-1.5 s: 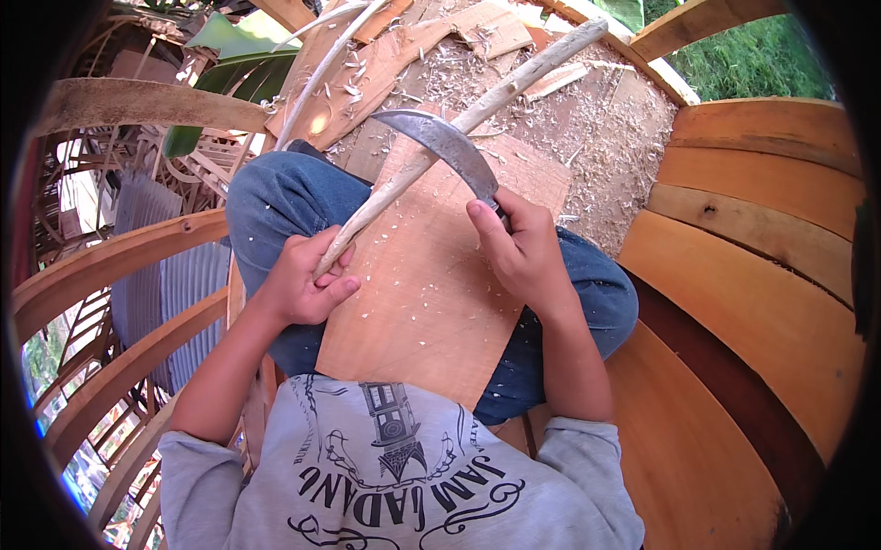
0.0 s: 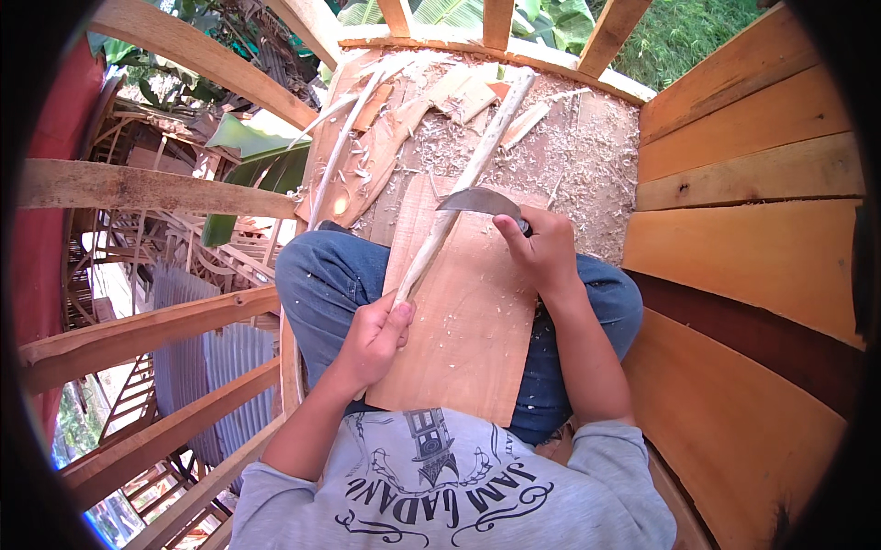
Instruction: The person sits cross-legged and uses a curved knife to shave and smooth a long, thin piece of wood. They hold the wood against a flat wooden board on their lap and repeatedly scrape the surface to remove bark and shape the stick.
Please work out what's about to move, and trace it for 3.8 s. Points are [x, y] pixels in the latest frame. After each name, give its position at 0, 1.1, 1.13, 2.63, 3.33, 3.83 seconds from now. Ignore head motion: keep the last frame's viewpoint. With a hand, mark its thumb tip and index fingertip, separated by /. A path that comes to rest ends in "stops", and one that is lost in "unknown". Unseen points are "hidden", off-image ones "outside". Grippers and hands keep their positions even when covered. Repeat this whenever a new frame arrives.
long wooden stick: [460, 192] [453, 196] [454, 194] [456, 198] [493, 168] [541, 210]
curved knife: [493, 205] [474, 221] [476, 220] [516, 175] [552, 170] [568, 222]
left hand: [407, 306]/[407, 323] [399, 341]/[399, 348] [402, 338]/[400, 345] [388, 339]/[382, 332] [429, 308]/[411, 299] [462, 326]/[437, 309]
right hand: [489, 216]/[520, 236] [476, 225]/[512, 241] [473, 229]/[509, 243] [516, 194]/[529, 215] [551, 185]/[550, 223] [500, 253]/[489, 237]

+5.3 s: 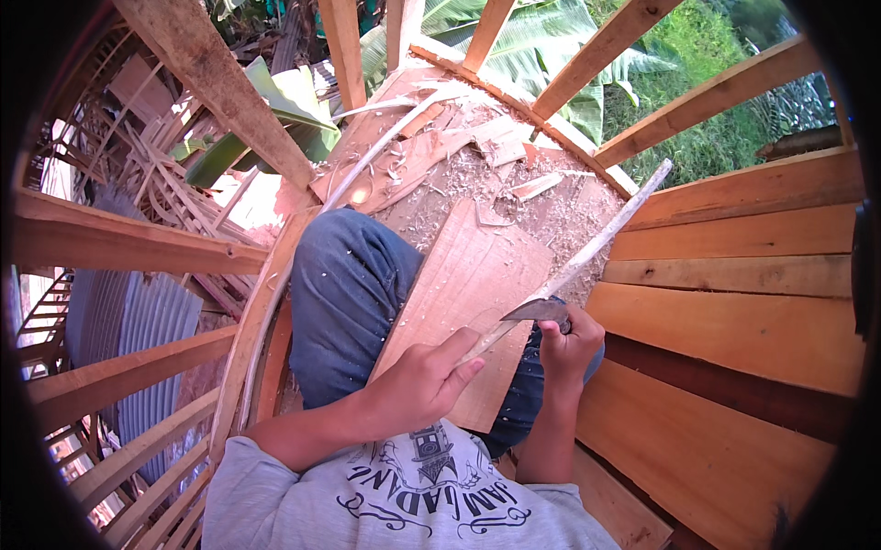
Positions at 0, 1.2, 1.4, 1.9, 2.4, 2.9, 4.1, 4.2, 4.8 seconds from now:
long wooden stick: [569, 269] [544, 262] [532, 260] [537, 263] [531, 265] [509, 251] [512, 272] [513, 273] [517, 284]
curved knife: [545, 309] [520, 302] [512, 297] [477, 331] [504, 309] [490, 318] [464, 328] [496, 302] [468, 332]
left hand: [480, 364]/[472, 352] [454, 367]/[461, 359] [446, 364]/[454, 357] [453, 364]/[459, 339] [435, 365]/[445, 347] [422, 358]/[429, 337] [415, 374]/[420, 352] [419, 373]/[423, 352] [412, 383]/[418, 358]
right hand: [535, 319]/[566, 333] [502, 314]/[546, 326] [518, 292]/[545, 317] [465, 343]/[504, 352] [490, 321]/[539, 333] [484, 331]/[520, 343] [479, 331]/[509, 345] [493, 321]/[521, 338] [469, 348]/[505, 356]

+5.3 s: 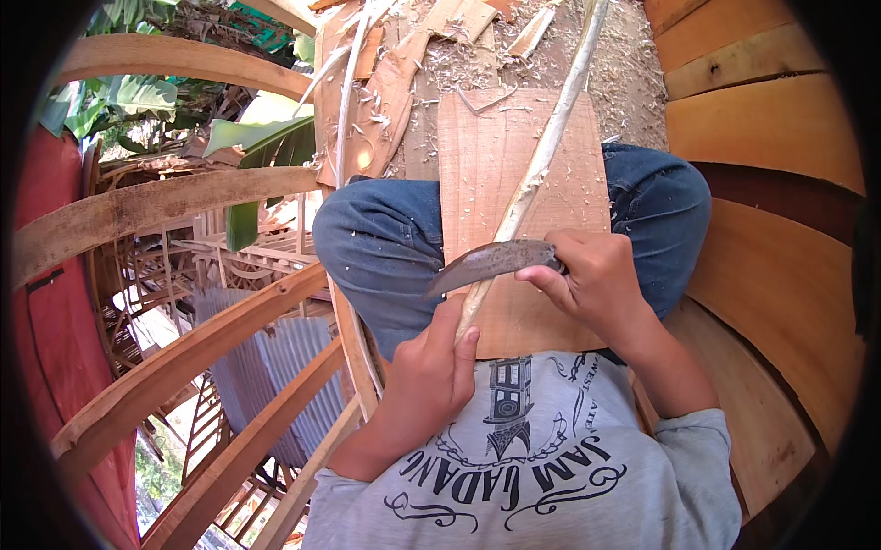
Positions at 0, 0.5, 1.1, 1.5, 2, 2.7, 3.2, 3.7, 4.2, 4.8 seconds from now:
long wooden stick: [542, 158] [525, 158] [534, 158] [535, 161] [546, 149] [552, 162] [535, 159] [556, 187] [554, 171] [535, 168]
curved knife: [505, 257] [500, 243] [536, 187] [567, 128] [572, 183] [549, 217] [533, 240] [659, 98] [556, 222] [524, 251]
left hand: [473, 333]/[467, 298] [458, 323]/[458, 294] [469, 327]/[464, 295] [466, 329]/[466, 298] [473, 321]/[482, 300] [485, 325]/[495, 315] [482, 330]/[495, 321] [485, 343]/[497, 336] [506, 323]/[507, 309] [481, 320]/[488, 302]
right hand: [514, 274]/[567, 268] [510, 257]/[554, 251] [532, 223]/[568, 236] [572, 166]/[595, 206] [572, 212]/[591, 232] [567, 216]/[607, 222] [525, 267]/[581, 252] [643, 122]/[662, 166] [550, 238]/[608, 234] [527, 266]/[588, 263]

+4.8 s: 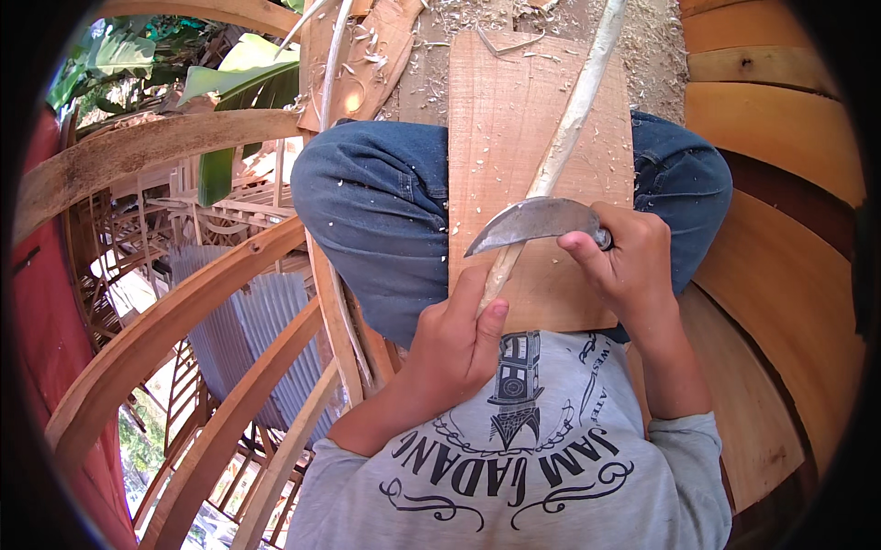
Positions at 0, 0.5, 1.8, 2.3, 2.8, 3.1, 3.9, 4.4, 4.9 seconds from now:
long wooden stick: [571, 124] [572, 154] [460, 163] [462, 183] [478, 160] [483, 158] [483, 155] [479, 169] [460, 138]
curved knife: [545, 217] [662, 92] [469, 197] [491, 159] [566, 94] [495, 179] [583, 97] [518, 133] [496, 160]
left hand: [494, 294]/[502, 272] [499, 316]/[497, 296] [400, 301]/[408, 338] [406, 294]/[418, 319] [415, 291]/[420, 316] [419, 297]/[425, 314] [423, 284]/[426, 312] [419, 284]/[421, 310] [406, 273]/[414, 308]
right hand: [551, 235]/[611, 237] [656, 110]/[687, 161] [486, 219]/[542, 232] [503, 185]/[569, 186] [575, 127]/[615, 159] [509, 195]/[577, 199] [588, 134]/[619, 153] [536, 151]/[593, 156] [513, 184]/[577, 194]

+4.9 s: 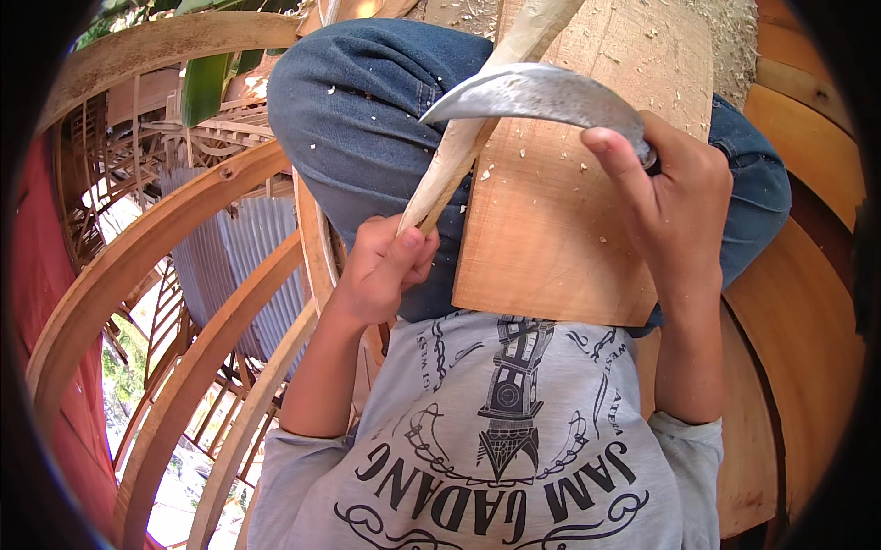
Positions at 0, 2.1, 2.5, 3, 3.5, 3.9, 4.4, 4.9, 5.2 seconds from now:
long wooden stick: [509, 58] [515, 80] [530, 63] [510, 60] [494, 67] [518, 48] [523, 65] [530, 55] [525, 75]
curved knife: [557, 95] [555, 56] [587, 30] hidden [548, 29] hidden [572, 37] [651, 11] [564, 47]
left hand: [410, 223]/[413, 265] [468, 207]/[466, 211] [474, 207]/[470, 214] [462, 202]/[466, 215] [432, 204]/[439, 244] [445, 206]/[442, 246] [468, 209]/[475, 212] [472, 207]/[471, 208] [476, 206]/[469, 212]
right hand: [580, 130]/[648, 165] [560, 90]/[635, 122] [585, 57]/[663, 83] [739, 9]/[753, 71] [556, 54]/[642, 82] [758, 19]/[761, 72] [577, 66]/[648, 91] [659, 44]/[695, 102] [568, 69]/[655, 96]

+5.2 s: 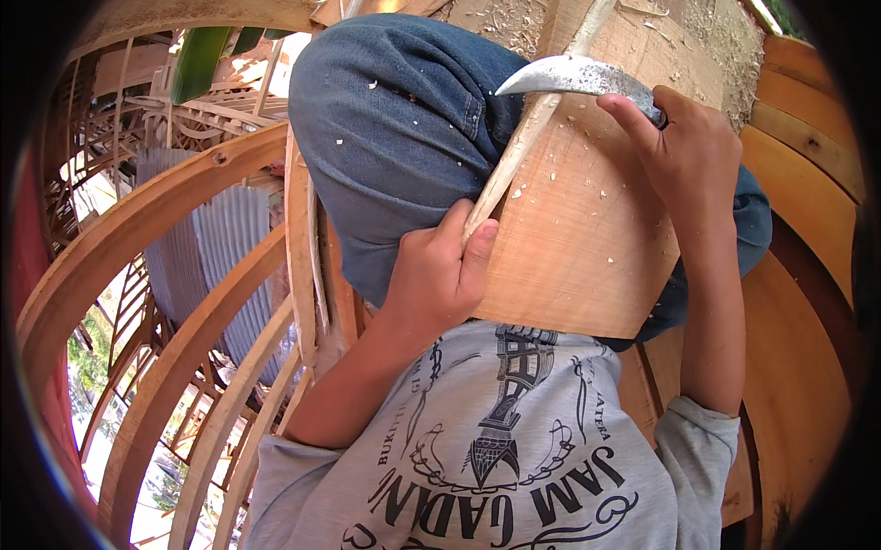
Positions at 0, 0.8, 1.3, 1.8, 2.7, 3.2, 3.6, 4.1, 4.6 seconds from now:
long wooden stick: [551, 99] [535, 96] [568, 81] [534, 66] [509, 7] hidden hidden [818, 92] [819, 154]
curved knife: [592, 77] [584, 77] [717, 29] [640, 28] [749, 87] [748, 87] [757, 89] [794, 205] [813, 194]
left hand: [490, 223]/[478, 227] [482, 219]/[476, 221] [482, 223]/[471, 226] [474, 212]/[468, 216] [443, 146]/[503, 223] [747, 211]/[692, 194] [761, 284]/[711, 234] [641, 301]/[604, 233] [614, 331]/[583, 283]
right hand: [596, 101]/[666, 134] [594, 102]/[665, 142] [721, 49]/[741, 105] [629, 44]/[673, 101] [737, 135]/[733, 127] [731, 131]/[731, 124] [746, 122]/[734, 127] [799, 235]/[753, 225] [821, 235]/[807, 249]

